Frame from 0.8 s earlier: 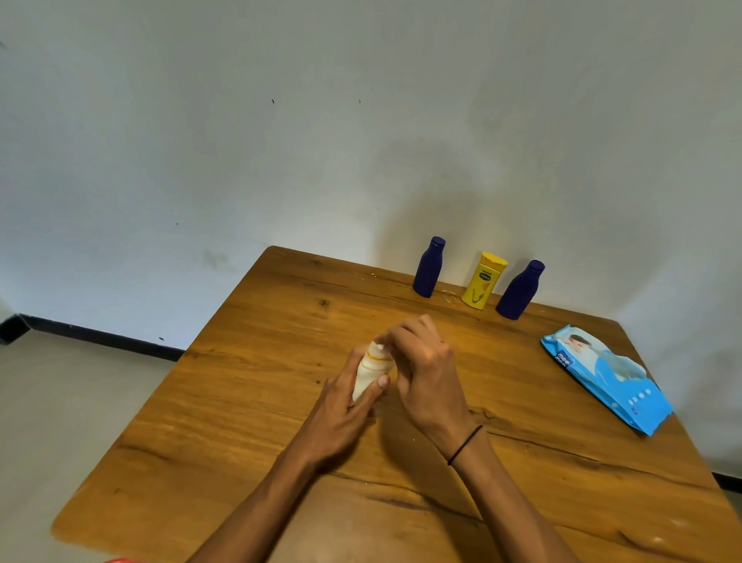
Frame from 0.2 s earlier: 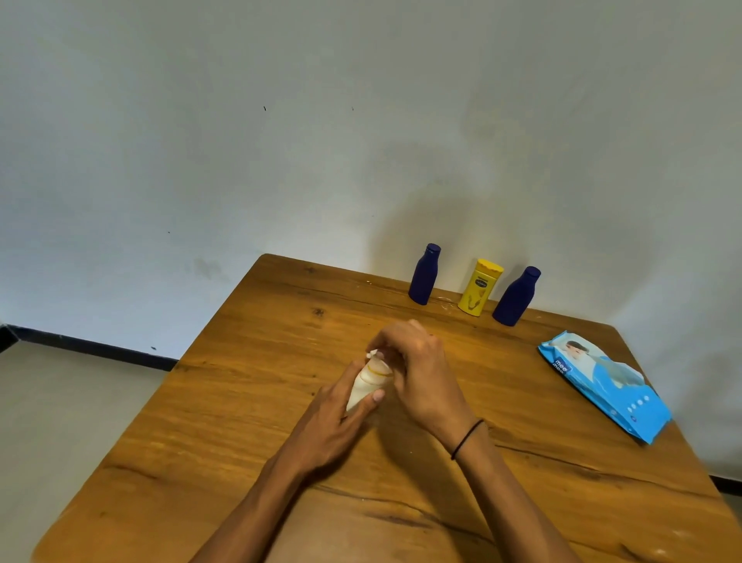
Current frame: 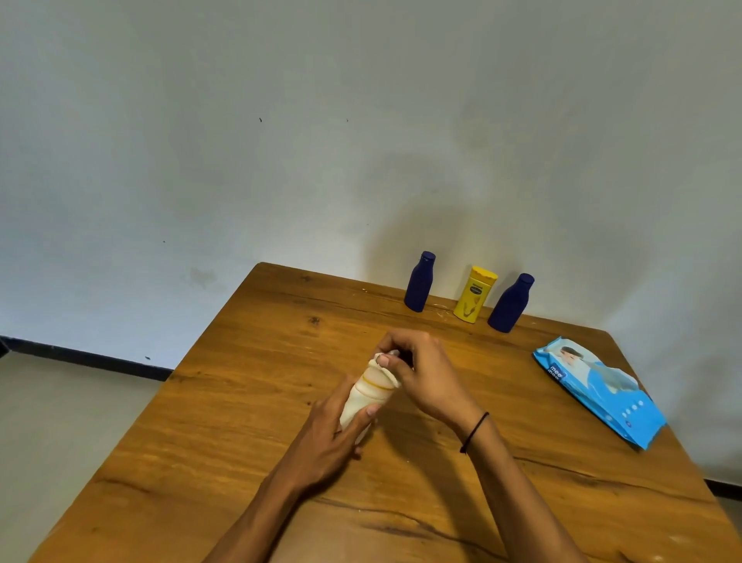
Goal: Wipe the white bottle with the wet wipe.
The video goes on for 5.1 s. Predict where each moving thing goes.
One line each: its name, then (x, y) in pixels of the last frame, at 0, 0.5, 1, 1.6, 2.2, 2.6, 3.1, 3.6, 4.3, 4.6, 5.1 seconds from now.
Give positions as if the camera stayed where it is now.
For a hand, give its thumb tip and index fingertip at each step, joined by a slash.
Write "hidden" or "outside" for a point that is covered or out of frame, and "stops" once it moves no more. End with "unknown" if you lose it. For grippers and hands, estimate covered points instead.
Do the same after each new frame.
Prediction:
white bottle: (366, 398) (359, 400) (368, 389) (362, 390) (342, 382) (340, 371) (341, 360) (341, 366) (333, 346) (332, 347) (338, 340)
crumpled white wet wipe: (386, 356) (379, 355) (393, 364) (390, 359) (362, 365) (358, 362) (365, 373) (372, 383) (361, 377) (376, 361) (372, 371)
left hand: (376, 402)/(379, 378) (357, 374)/(364, 364) (383, 380)/(378, 360) (346, 366)/(362, 363) (331, 376)/(333, 382) (340, 358)/(343, 346) (330, 349)/(345, 346) (327, 351)/(338, 340) (331, 351)/(323, 342) (327, 346)/(310, 346) (333, 333)/(320, 337)
right hand: (378, 353)/(373, 358) (379, 352)/(378, 351) (389, 360)/(388, 359) (389, 353)/(387, 354) (364, 358)/(362, 360) (362, 362)/(358, 357) (349, 413)/(343, 391) (379, 385)/(375, 373) (365, 382)/(364, 365) (383, 363)/(388, 355) (379, 371)/(377, 360)

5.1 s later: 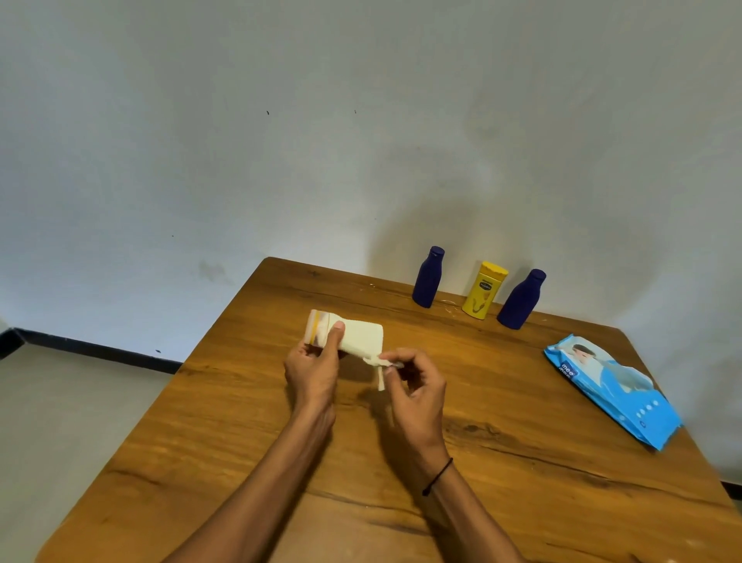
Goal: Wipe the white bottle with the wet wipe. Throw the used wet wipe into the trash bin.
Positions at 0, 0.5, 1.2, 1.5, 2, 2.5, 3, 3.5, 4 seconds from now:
white bottle: (345, 335) (363, 307) (381, 274) (380, 274) (381, 273) (381, 273) (381, 273) hidden hidden
crumpled white wet wipe: (380, 367) (396, 338) (395, 319) (393, 318) (356, 336) (213, 397) outside outside outside
left hand: (340, 328)/(327, 332) (371, 303)/(352, 286) (384, 280)/(377, 259) (382, 293)/(367, 263) (363, 345)/(358, 334) (219, 402)/(212, 396) outside outside outside
right hand: (387, 367)/(385, 356) (406, 332)/(404, 327) (404, 317)/(402, 310) (404, 315)/(402, 311) (366, 337)/(365, 334) (229, 389)/(230, 388) outside outside outside

